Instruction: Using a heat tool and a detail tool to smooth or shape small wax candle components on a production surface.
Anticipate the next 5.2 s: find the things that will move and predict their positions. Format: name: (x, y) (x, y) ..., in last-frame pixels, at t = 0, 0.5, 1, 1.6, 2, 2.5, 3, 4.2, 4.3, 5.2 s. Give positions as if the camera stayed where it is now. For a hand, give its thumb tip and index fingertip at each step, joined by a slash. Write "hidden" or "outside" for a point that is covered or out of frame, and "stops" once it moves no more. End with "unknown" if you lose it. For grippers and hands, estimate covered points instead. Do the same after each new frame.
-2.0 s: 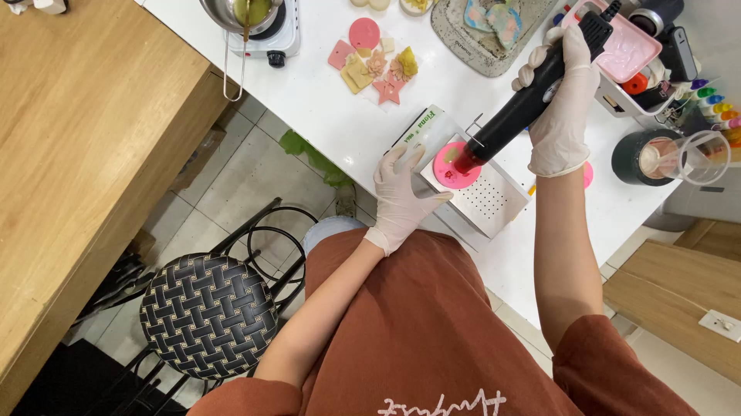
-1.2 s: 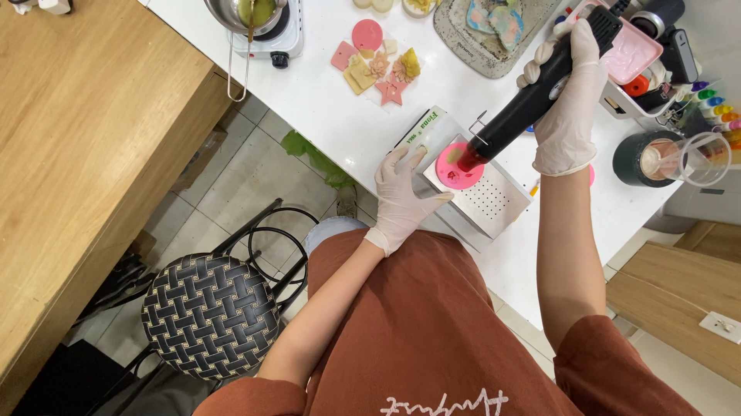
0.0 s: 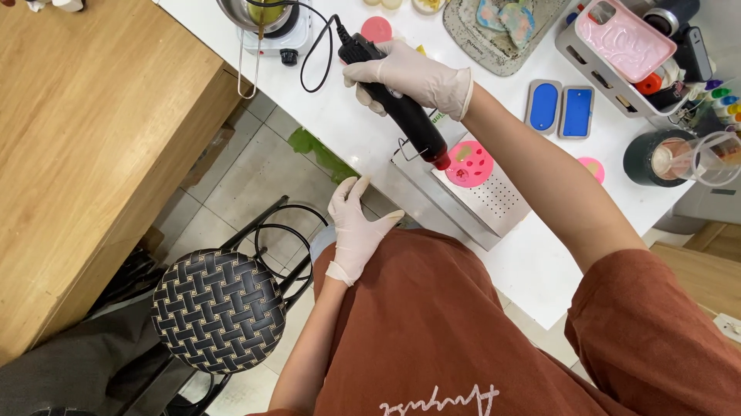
black heat gun: (394, 102) (397, 107) (424, 51) (471, 68) (467, 60) (479, 62) (496, 67) (469, 62) stops
yellow-handled sculpting tool: (545, 190) (545, 190) (545, 190) (545, 190) (571, 200) (588, 187) (568, 189) (499, 129) (501, 130) (506, 136)
left hand: (402, 215)/(365, 178) (422, 159)/(401, 120) (466, 101)/(447, 61) (521, 144)/(496, 93) (515, 129)/(488, 86) (520, 125)/(493, 86) (536, 130)/(507, 92) (514, 123)/(479, 79) stops
right hand: (349, 77)/(351, 87) (351, 84)/(360, 97) outside (544, 201)/(557, 209) (564, 204)/(596, 188) (575, 192)/(556, 192) (580, 187)/(547, 172) (486, 124)/(486, 137) (487, 124)/(485, 139) (496, 127)/(491, 145)

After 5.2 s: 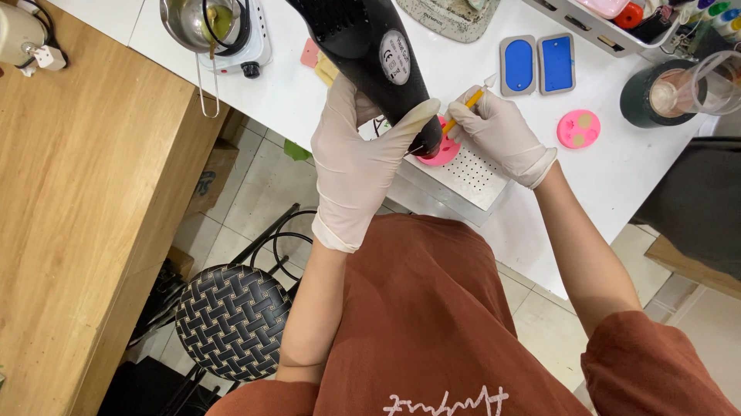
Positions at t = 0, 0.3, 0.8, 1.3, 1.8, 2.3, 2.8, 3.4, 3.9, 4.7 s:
yellow-handled sculpting tool: (462, 112) (462, 112) (463, 113) (486, 108) (493, 135) (487, 178) (469, 191) (471, 190) (471, 189) (480, 179)
right hand: (450, 104)/(451, 123) (450, 109)/(451, 122) (454, 111)/(455, 117) (481, 94)/(480, 109) (491, 125)/(485, 133) (490, 168)/(483, 169) (453, 185)/(455, 181) (454, 183)/(456, 180) (453, 182)/(457, 178) (465, 170)/(467, 170)

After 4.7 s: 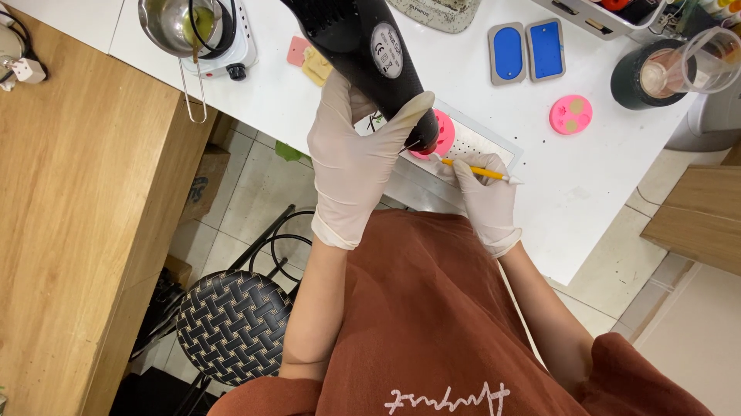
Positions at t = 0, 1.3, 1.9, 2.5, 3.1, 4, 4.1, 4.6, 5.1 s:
black heat gun: (365, 51) (368, 50) (395, 51) (440, 37) (440, 52) (440, 54) stops
yellow-handled sculpting tool: (474, 170) (487, 165) (495, 189) (489, 219) (471, 212) (459, 213) (471, 213) (461, 212) (464, 216)
left hand: (425, 100)/(386, 67) (428, 98)/(389, 65) (447, 109)/(418, 74) (470, 115)/(454, 64) (471, 121)/(453, 62) (471, 123)/(453, 65) stops
right hand: (459, 162)/(460, 162) (475, 156)/(473, 162) (488, 181)/(480, 174) (485, 206)/(479, 199) (464, 190)/(471, 192) (451, 192)/(456, 195) (465, 192)/(465, 196) (453, 190)/(457, 191) (456, 193)/(462, 196)

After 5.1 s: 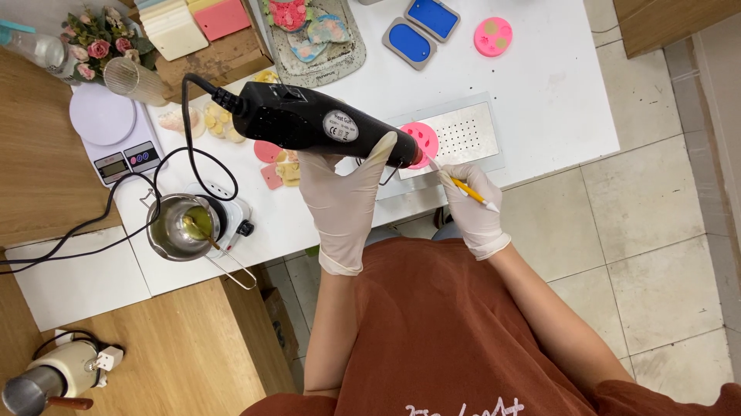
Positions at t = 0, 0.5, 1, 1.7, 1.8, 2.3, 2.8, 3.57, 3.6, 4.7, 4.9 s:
black heat gun: (325, 122) (324, 123) (319, 126) (313, 128) (314, 127) (312, 127) (312, 129) (311, 127) (311, 127) (310, 133) (308, 134)
yellow-handled sculpting tool: (462, 186) (465, 183) (459, 175) (462, 170) (465, 163) (460, 184) (438, 202) (481, 179) (480, 179) (437, 205) (441, 205)
left hand: (389, 143)/(340, 119) (388, 143)/(341, 120) (386, 142)/(338, 122) (380, 141)/(327, 121) (380, 140)/(331, 123) (379, 140)/(331, 123) (378, 142)/(329, 124) (378, 140)/(328, 120) (378, 139)/(327, 120) (378, 145)/(330, 126) (376, 146)/(326, 127)
right hand: (441, 175)/(447, 172) (443, 173)/(450, 171) (434, 167)/(440, 164) (438, 162)/(444, 164) (442, 156)/(447, 157) (434, 176)/(439, 176) (419, 192)/(426, 187) (463, 164)/(460, 167) (457, 165)/(456, 168) (424, 194)/(425, 187) (426, 195)/(429, 187)

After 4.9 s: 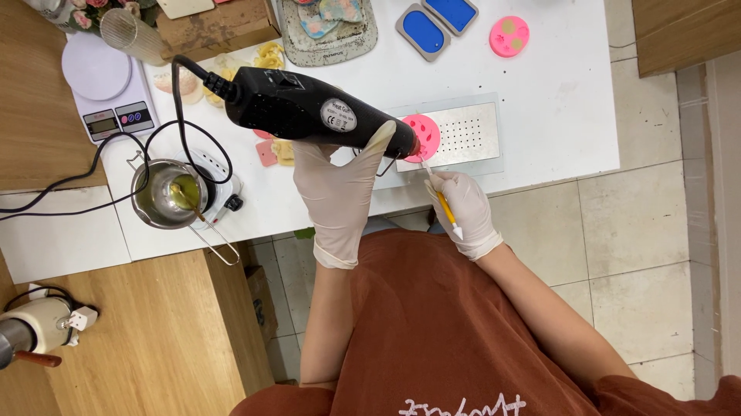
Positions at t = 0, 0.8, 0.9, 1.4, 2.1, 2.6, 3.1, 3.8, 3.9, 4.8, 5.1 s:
black heat gun: (318, 112) (316, 112) (317, 113) (297, 127) (268, 156) (272, 154) (272, 156) stops
yellow-handled sculpting tool: (442, 201) (448, 198) (453, 195) (472, 167) (450, 146) (455, 143) (457, 138) (447, 135) stops
left hand: (387, 132)/(338, 107) (386, 131)/(339, 107) (386, 132)/(339, 108) (373, 136)/(325, 122) (340, 144)/(295, 144) (346, 145)/(301, 150) stops
right hand: (428, 189)/(433, 181) (431, 185)/(436, 177) (433, 183)/(439, 176) (445, 167)/(447, 159) (424, 155)/(422, 151) (426, 152)/(426, 150) (430, 149)/(429, 146) (418, 147)/(423, 145) (416, 146)/(420, 144) stops

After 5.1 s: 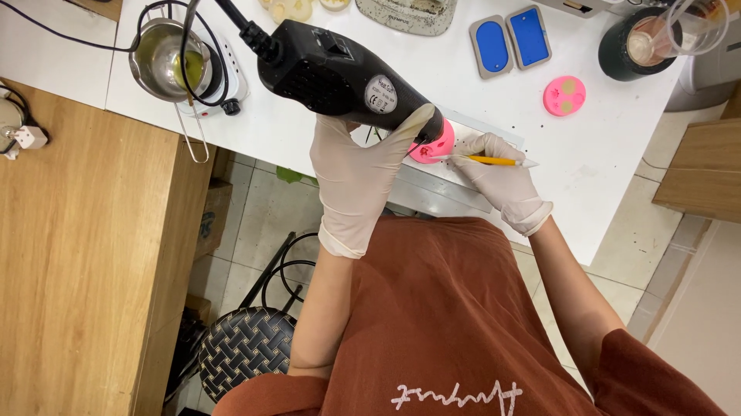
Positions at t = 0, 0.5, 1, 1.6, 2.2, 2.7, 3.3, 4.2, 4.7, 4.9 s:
yellow-handled sculpting tool: (486, 159) (475, 160) (472, 164) (480, 166) (466, 177) (460, 181) (463, 182) (467, 181) (463, 180) (460, 181)
left hand: (425, 114)/(384, 95) (424, 119)/(382, 99) (428, 120)/(386, 102) (432, 121)/(390, 101) (435, 122)/(394, 101) stops
right hand: (455, 155)/(461, 157) (447, 162)/(452, 157) (443, 163)/(448, 158) (451, 156)/(460, 161) (442, 164)/(452, 172) (435, 166)/(445, 171) (439, 168)/(448, 170) (443, 165)/(453, 170) (441, 165)/(450, 168) (436, 165)/(446, 170)

